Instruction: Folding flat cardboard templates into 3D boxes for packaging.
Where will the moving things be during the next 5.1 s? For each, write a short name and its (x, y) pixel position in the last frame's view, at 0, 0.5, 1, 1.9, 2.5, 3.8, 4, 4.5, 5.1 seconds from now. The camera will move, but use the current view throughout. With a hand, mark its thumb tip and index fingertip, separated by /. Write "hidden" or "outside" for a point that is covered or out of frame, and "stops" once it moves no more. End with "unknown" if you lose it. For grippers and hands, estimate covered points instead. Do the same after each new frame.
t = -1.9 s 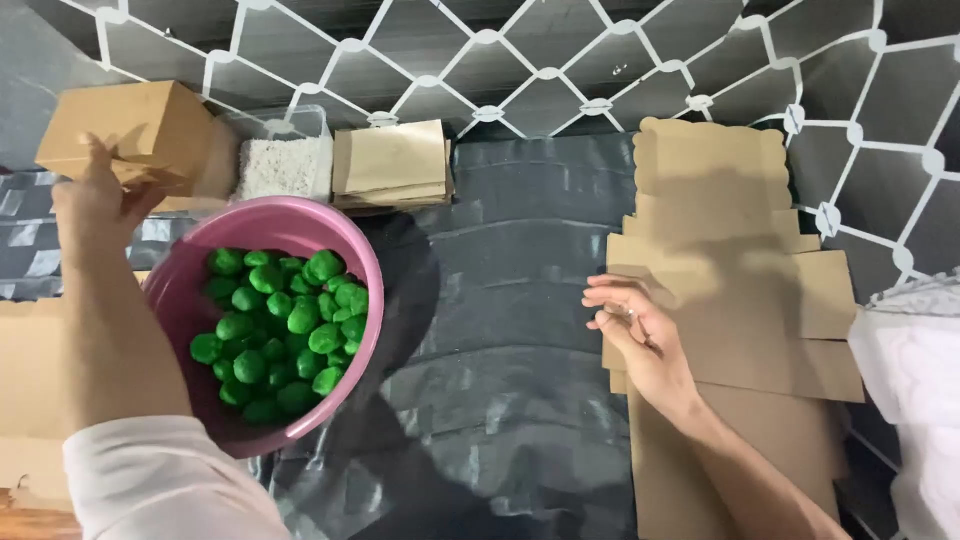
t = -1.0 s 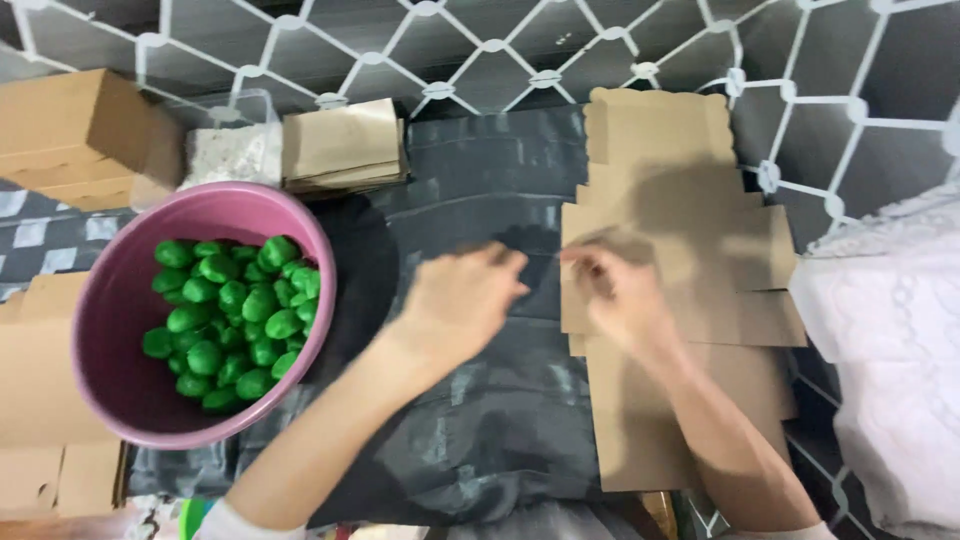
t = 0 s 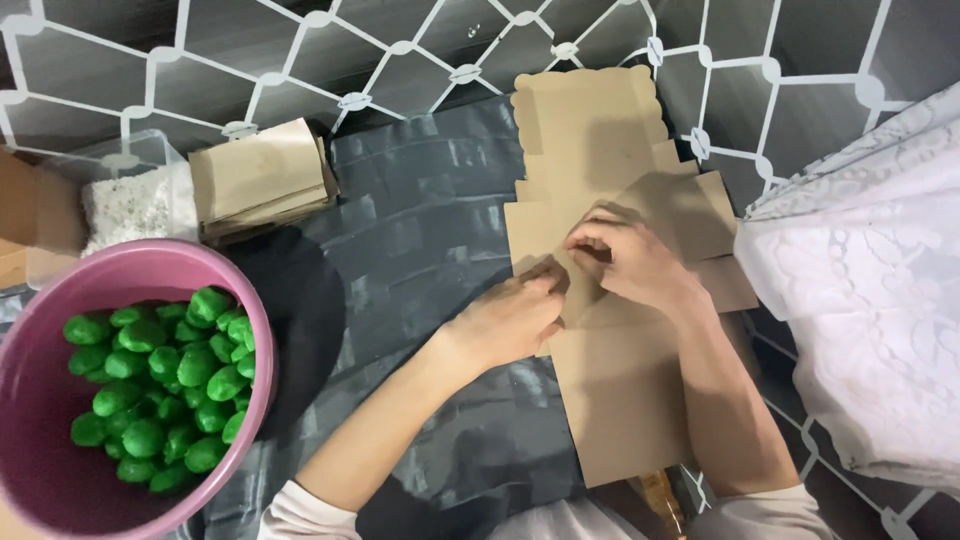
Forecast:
flat scalloped cardboard box template: (615, 214) (615, 214) (615, 214) (615, 214) (609, 217) (640, 225) (629, 208) (496, 251) (465, 277)
left hand: (560, 322)/(549, 303) (494, 286)/(504, 278) (469, 291)/(486, 279) (472, 286)/(487, 277) (503, 309)/(496, 280) (568, 394)/(568, 325) (575, 391)/(571, 325) (531, 353)/(534, 333) (453, 434)/(429, 373)
right hand: (568, 254)/(569, 243) (541, 301)/(533, 289) (527, 338)/(515, 330) (533, 329)/(525, 330) (531, 333)/(524, 312) (651, 251)/(585, 213) (661, 237)/(588, 203) (484, 357)/(438, 339) (459, 404)/(436, 402)

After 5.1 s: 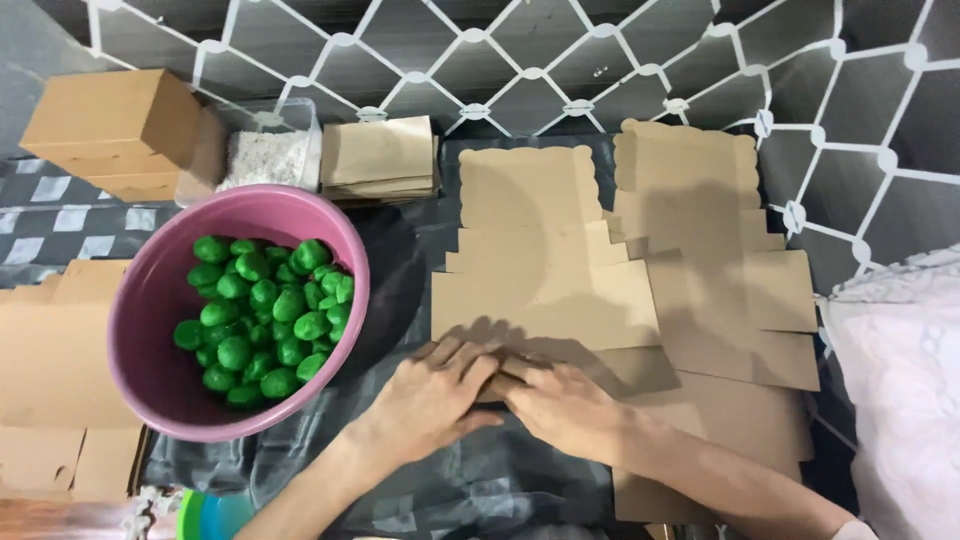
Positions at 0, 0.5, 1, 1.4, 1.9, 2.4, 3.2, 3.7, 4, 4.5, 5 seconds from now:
flat scalloped cardboard box template: (540, 282) (520, 273) (520, 264) (520, 263) stops
left hand: (500, 422)/(495, 358) (459, 360)/(448, 360) (467, 317)/(449, 278) (459, 311)/(454, 300) (472, 337)/(464, 307) (444, 332)/(467, 307) (442, 333)/(463, 311) (443, 336)/(464, 304) (446, 335)/(466, 312) stops
right hand: (508, 398)/(488, 390) (600, 355)/(589, 338) (599, 318)/(601, 301) (585, 319)/(565, 312) (532, 368)/(516, 339) (495, 359)/(488, 344) (475, 360)/(478, 342) (595, 362)/(576, 340) (569, 353)/(574, 351) (476, 352)/(492, 347) (565, 350)/(561, 345)

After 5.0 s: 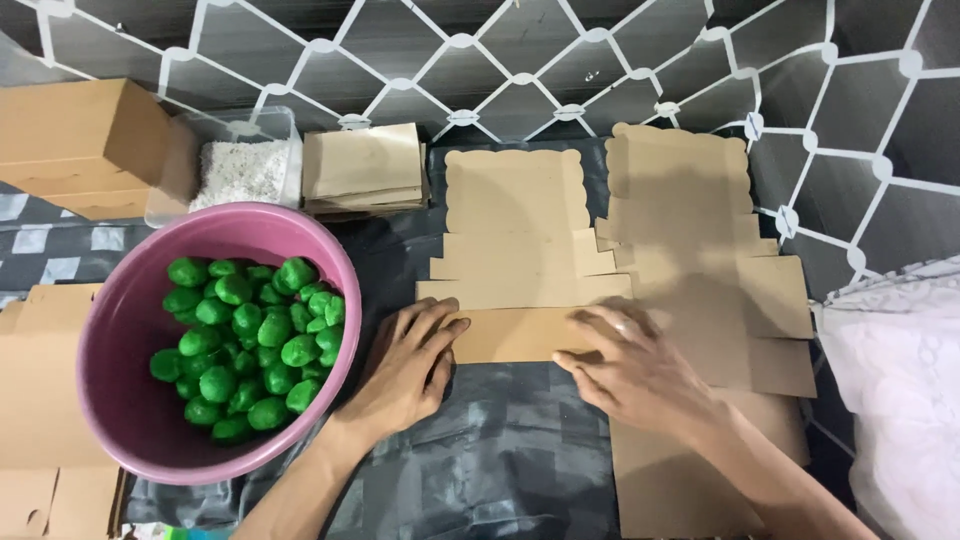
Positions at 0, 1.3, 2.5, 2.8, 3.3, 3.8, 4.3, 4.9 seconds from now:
left hand: (449, 353)/(470, 327) (446, 353)/(466, 331) (436, 358)/(466, 329) (441, 358)/(466, 325) (464, 357)/(454, 301) (491, 406)/(485, 366) (513, 419)/(506, 372) (467, 368)/(481, 372)
right hand: (573, 369)/(567, 363) (477, 366)/(503, 368) (464, 385)/(478, 379) (578, 372)/(586, 374) (590, 362)/(586, 300) (618, 366)/(588, 377) (618, 355)/(630, 332) (590, 370)/(588, 373)

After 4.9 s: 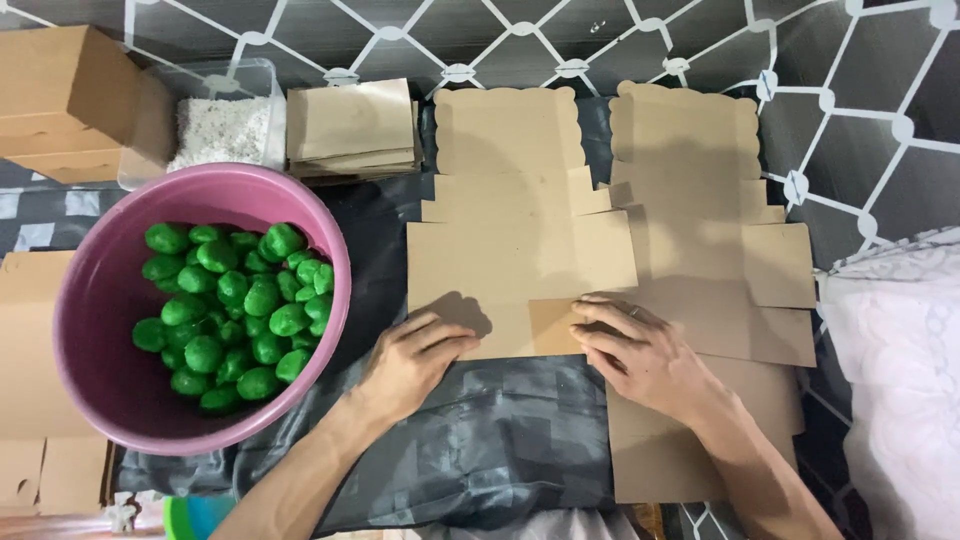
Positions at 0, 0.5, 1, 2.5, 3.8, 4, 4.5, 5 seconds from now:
left hand: (462, 341)/(476, 344) (231, 110)/(248, 113) (162, 101)/(200, 46) (559, 382)/(556, 327) (540, 357)/(551, 331) stops
right hand: (587, 343)/(586, 345) (589, 342)/(581, 335) (596, 346)/(586, 339) (563, 342)/(570, 328) (549, 346)/(560, 319) (556, 401)/(576, 388) (551, 377)/(568, 367) (561, 341)/(570, 329)

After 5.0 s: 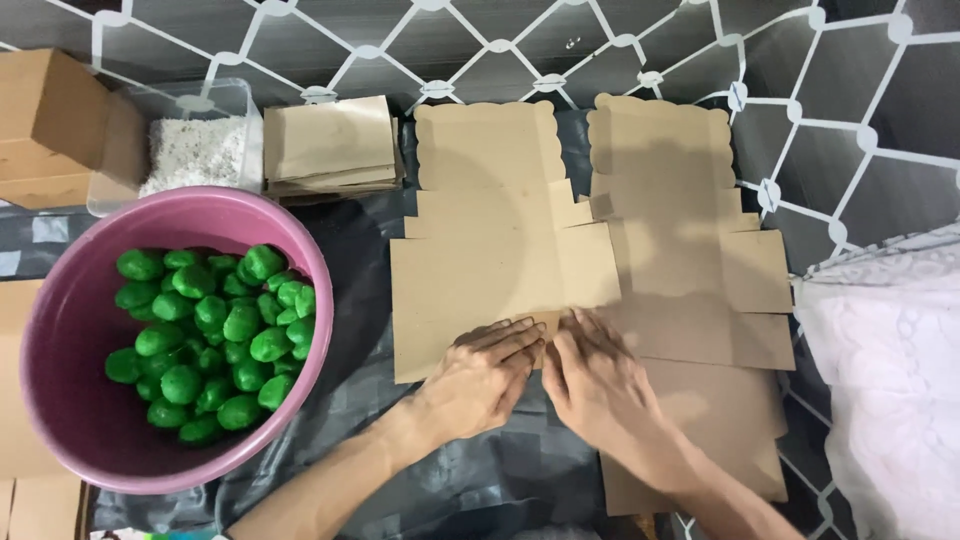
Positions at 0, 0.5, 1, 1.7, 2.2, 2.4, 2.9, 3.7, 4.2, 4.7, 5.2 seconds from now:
flat scalloped cardboard box template: (495, 249) (498, 249) (495, 251) (513, 261) (524, 253) stops
left hand: (528, 370)/(541, 342) (529, 369)/(542, 339) (526, 374)/(550, 346) (474, 367)/(415, 321) (431, 320)/(409, 316) (429, 324)/(410, 312) (478, 352)/(478, 325) (458, 317)/(454, 331) (459, 315)/(454, 333) (460, 316)/(462, 324) (459, 318)/(463, 324)
right hand: (550, 356)/(558, 344) (537, 352)/(553, 334) (559, 382)/(575, 380) (609, 357)/(607, 322) (545, 367)/(519, 338) (534, 358)/(520, 342) (533, 355)/(503, 319) (482, 398)/(474, 371) (487, 398)/(481, 378) (487, 396)/(476, 381) (487, 380)/(478, 367)

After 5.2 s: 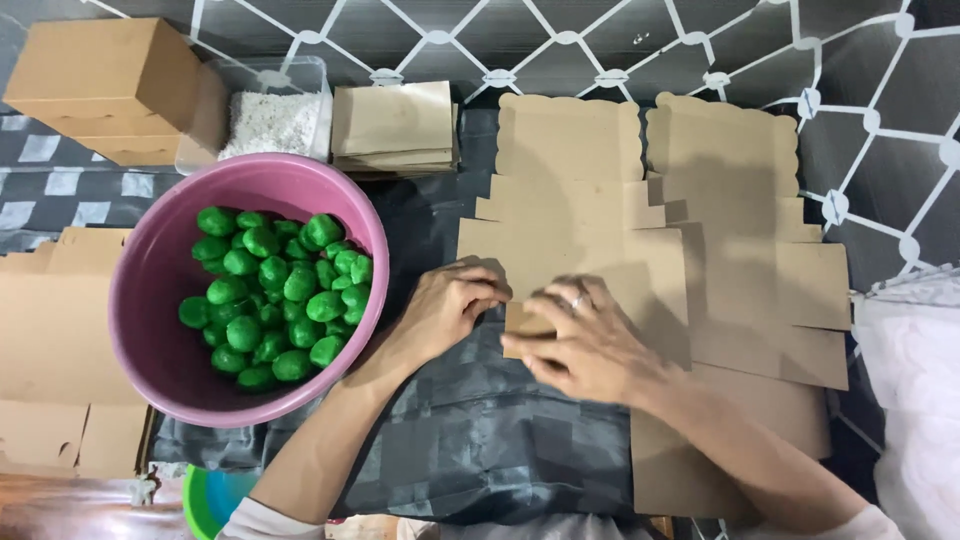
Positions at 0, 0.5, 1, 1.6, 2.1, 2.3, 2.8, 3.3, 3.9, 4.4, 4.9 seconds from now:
left hand: (505, 298)/(508, 304) (504, 298)/(509, 302) (504, 297)/(509, 299) (505, 298)/(510, 303) (506, 300)/(513, 302) (505, 300)/(512, 304) (509, 299)/(516, 303) (507, 301)/(517, 296) (564, 362)/(546, 328) (552, 366)/(547, 315) (568, 368)/(535, 335)
right hand: (526, 360)/(518, 349) (532, 354)/(528, 348) (531, 349)/(526, 342) (525, 363)/(518, 355) (529, 336)/(523, 331) (522, 364)/(513, 357) (524, 353)/(526, 352) (535, 383)/(526, 366) (673, 293)/(687, 262) (676, 286)/(671, 262) (674, 280)/(677, 249)

